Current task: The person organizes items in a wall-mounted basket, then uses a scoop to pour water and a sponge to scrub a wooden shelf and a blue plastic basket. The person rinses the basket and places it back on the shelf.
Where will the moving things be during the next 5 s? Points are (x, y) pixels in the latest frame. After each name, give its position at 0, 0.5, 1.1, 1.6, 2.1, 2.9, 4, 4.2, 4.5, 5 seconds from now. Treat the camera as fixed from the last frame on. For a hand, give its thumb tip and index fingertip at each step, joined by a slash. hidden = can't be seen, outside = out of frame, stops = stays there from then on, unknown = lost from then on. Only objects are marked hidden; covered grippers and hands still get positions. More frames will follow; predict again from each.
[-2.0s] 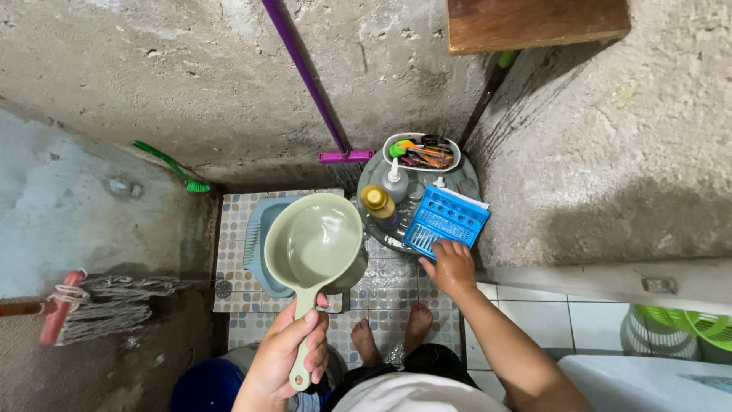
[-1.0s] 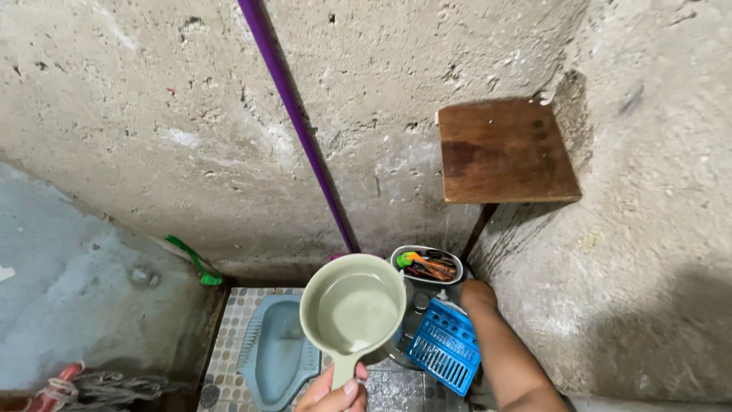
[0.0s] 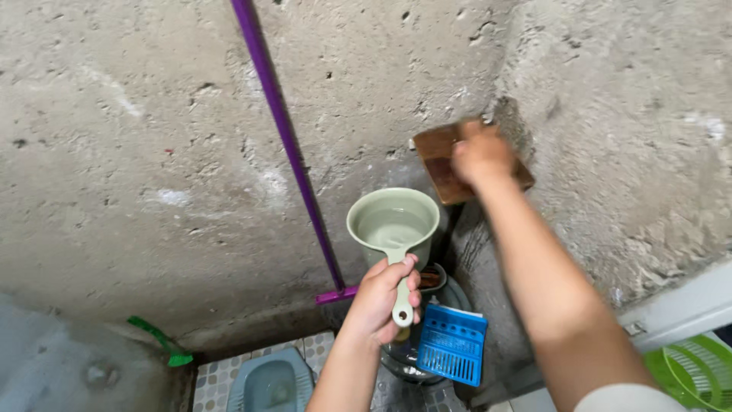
pale green water scoop: (393, 229) (384, 217) (392, 182) (387, 178) (385, 203) (384, 222) (385, 246) (390, 248) (393, 249) (385, 237)
wooden scrub brush: (469, 132) (461, 132) (458, 130) (378, 172) (440, 152) hidden (490, 179) (450, 201) (454, 201) hidden
left hand: (412, 259)/(416, 261) (402, 243)/(406, 245) (413, 211)/(413, 215) (416, 197)/(419, 200) (404, 227)/(406, 231) (395, 253)/(398, 252) (398, 271)/(401, 272) (402, 272)/(405, 272) (400, 276)/(405, 275) (393, 271)/(396, 272)
right hand: (463, 148)/(474, 131) (452, 152)/(456, 134) (457, 145)/(464, 124) (386, 186)/(364, 173) (439, 161)/(440, 141) (471, 128)/(475, 127) (467, 200)/(484, 179) (454, 212)/(471, 195) (447, 213)/(467, 195) (476, 157)/(483, 157)

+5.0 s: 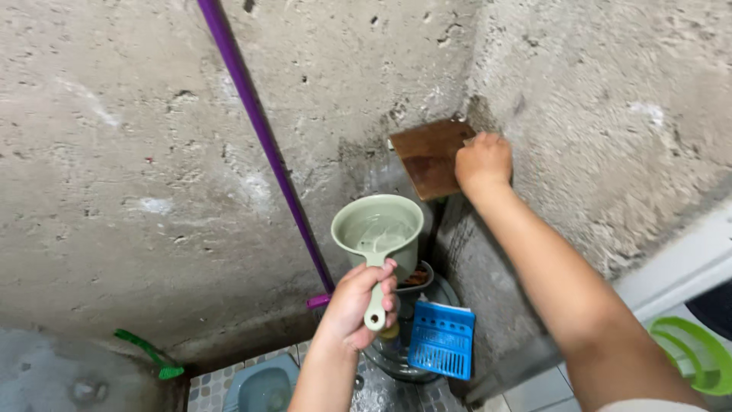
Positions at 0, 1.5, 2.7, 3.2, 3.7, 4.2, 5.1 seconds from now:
pale green water scoop: (377, 232) (406, 246) (514, 149) (505, 148) (505, 148) (473, 115) (256, 292)
wooden scrub brush: hidden (393, 248) hidden hidden (496, 127) (413, 186) (280, 282)
blue slotted plastic basket: (441, 340) (441, 340) (441, 340) (484, 321) (473, 349) (331, 317) (209, 344)
left hand: (385, 265)/(389, 266) (423, 298)/(421, 296) (522, 146)/(524, 166) (431, 224)/(450, 227) (412, 339)/(416, 324) (334, 311)/(337, 297) (259, 328)/(252, 324)
right hand: (468, 155)/(475, 155) (399, 260)/(392, 234) (471, 403)/(464, 363) (482, 379)/(474, 366) (504, 390)/(492, 378) (458, 129)/(454, 131) (298, 338)/(294, 330)

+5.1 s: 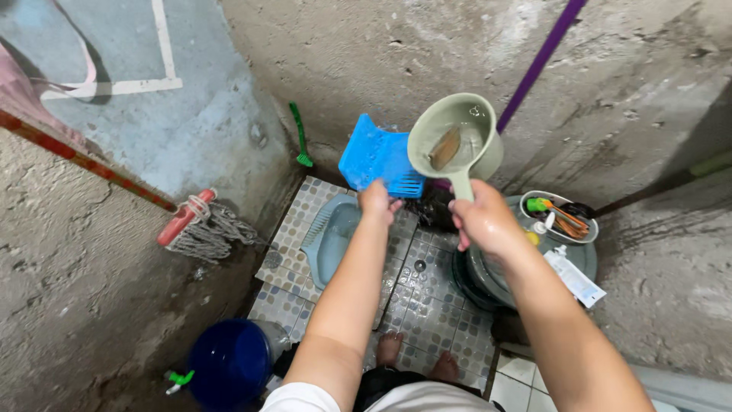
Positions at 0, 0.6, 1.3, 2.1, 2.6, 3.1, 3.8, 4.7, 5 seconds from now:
pale green water scoop: (455, 140) (436, 148) (613, 299) (577, 274) (564, 280) stops
wooden scrub brush: (445, 149) (431, 155) (578, 305) (546, 283) (541, 283) (472, 200) (433, 179) (428, 189) (460, 170)
blue slotted plastic basket: (382, 159) (393, 164) (426, 194) (412, 222) (438, 221) (443, 207) (432, 196) (449, 188) (448, 188)
left hand: (384, 179)/(378, 172) (394, 176)/(393, 175) (418, 218)/(425, 200) (403, 237)/(404, 224) (391, 216)/(418, 210) (413, 200)/(434, 195) (395, 187)/(413, 175) (397, 180)/(431, 173) (406, 179)/(438, 168)
right hand: (450, 206)/(446, 197) (438, 212)/(436, 200) (574, 356)/(573, 364) (561, 306)/(573, 298) (548, 298)/(556, 292) (477, 228)/(480, 197) (435, 192)/(431, 167) (442, 198)/(442, 171) (456, 196)/(454, 168)

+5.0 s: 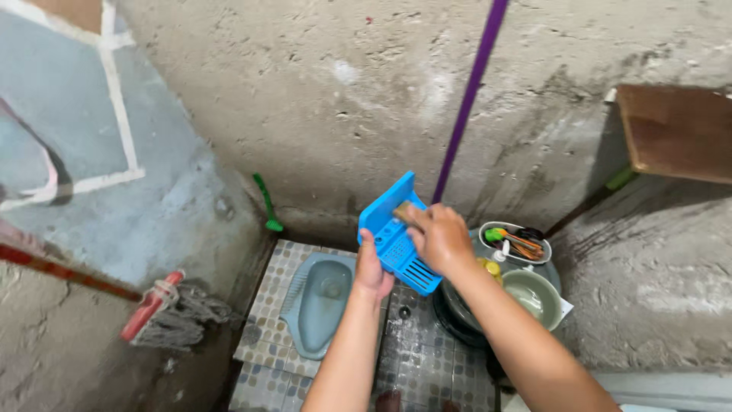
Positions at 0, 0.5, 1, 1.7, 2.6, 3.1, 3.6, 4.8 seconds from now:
wooden scrub brush: (411, 215) (418, 213) (398, 240) (496, 209) (415, 231) (404, 242) (409, 235) (426, 244)
blue slotted plastic basket: (403, 233) (404, 233) (419, 225) (410, 254) (405, 239) (412, 228) (411, 234) (398, 227)
left hand: (361, 232)/(390, 216) (366, 230)/(395, 215) (369, 229)/(399, 217) (346, 257)/(388, 231) (376, 241)/(382, 231) (374, 237)/(388, 226) (373, 238)/(391, 230) (361, 229)/(368, 213)
right hand: (409, 242)/(402, 216) (414, 234)/(409, 211) (406, 251)/(400, 228) (488, 218)/(510, 192) (413, 259)/(410, 237) (401, 267)/(399, 247) (410, 264)/(402, 247) (418, 270)/(412, 253)

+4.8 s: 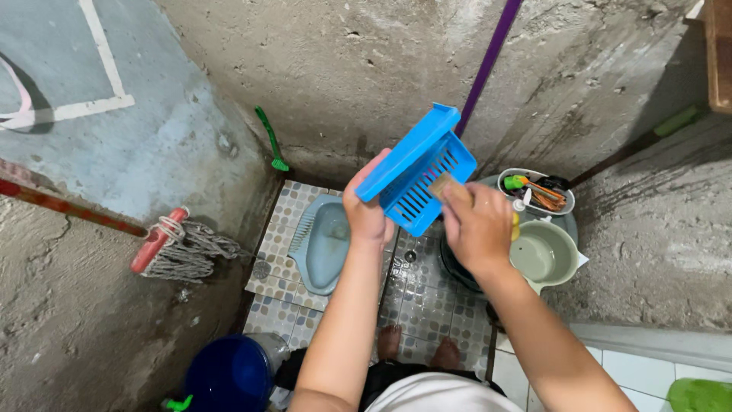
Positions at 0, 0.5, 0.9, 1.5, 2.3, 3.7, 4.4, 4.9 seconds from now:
wooden scrub brush: (448, 191) (467, 177) (468, 193) (377, 188) (379, 192) (394, 183) (490, 187) (472, 213)
blue slotted plastic basket: (419, 171) (409, 174) (415, 164) (430, 169) (431, 167) (450, 168) (417, 184) (414, 191)
left hand: (378, 171)/(386, 154) (370, 152)/(390, 151) (315, 198)/(357, 163) (336, 182)/(365, 160) (349, 183)/(375, 161) (366, 175)/(400, 171) (366, 174)/(371, 166) (365, 165)/(369, 162)
right hand: (437, 218)/(433, 200) (466, 179)/(465, 164) (449, 201)/(476, 187) (374, 205)/(387, 165) (383, 216)/(385, 183) (398, 207)/(398, 186) (497, 192)/(487, 179) (442, 222)/(463, 199)

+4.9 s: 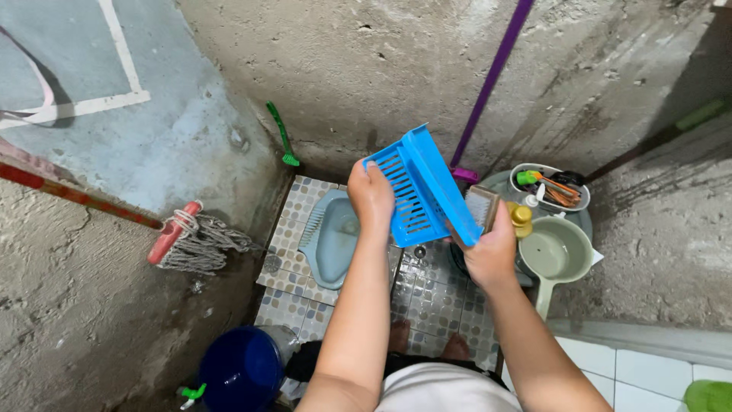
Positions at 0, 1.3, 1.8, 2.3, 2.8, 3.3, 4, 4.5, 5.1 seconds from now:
wooden scrub brush: (479, 211) (526, 239) (572, 210) (573, 205) (574, 201) (575, 197) (563, 222) (562, 229) (580, 197)
blue slotted plastic basket: (420, 189) (470, 213) (514, 201) (522, 201) (505, 174) (509, 196) (496, 193) (492, 210) (495, 189)
left hand: (370, 164)/(375, 160) (439, 174)/(432, 173) (468, 184)/(471, 154) (497, 202)/(502, 173) (529, 250)/(529, 209) (517, 222)/(528, 177) (545, 223)/(560, 204) (536, 236)/(562, 208) (544, 246)/(559, 216)
right hand: (449, 220)/(470, 197) (493, 251)/(508, 225) (535, 234)/(544, 204) (544, 228)/(554, 198) (536, 215)/(546, 186) (540, 224)/(551, 189) (551, 229)/(552, 188) (548, 236)/(546, 188) (541, 224)/(566, 180)

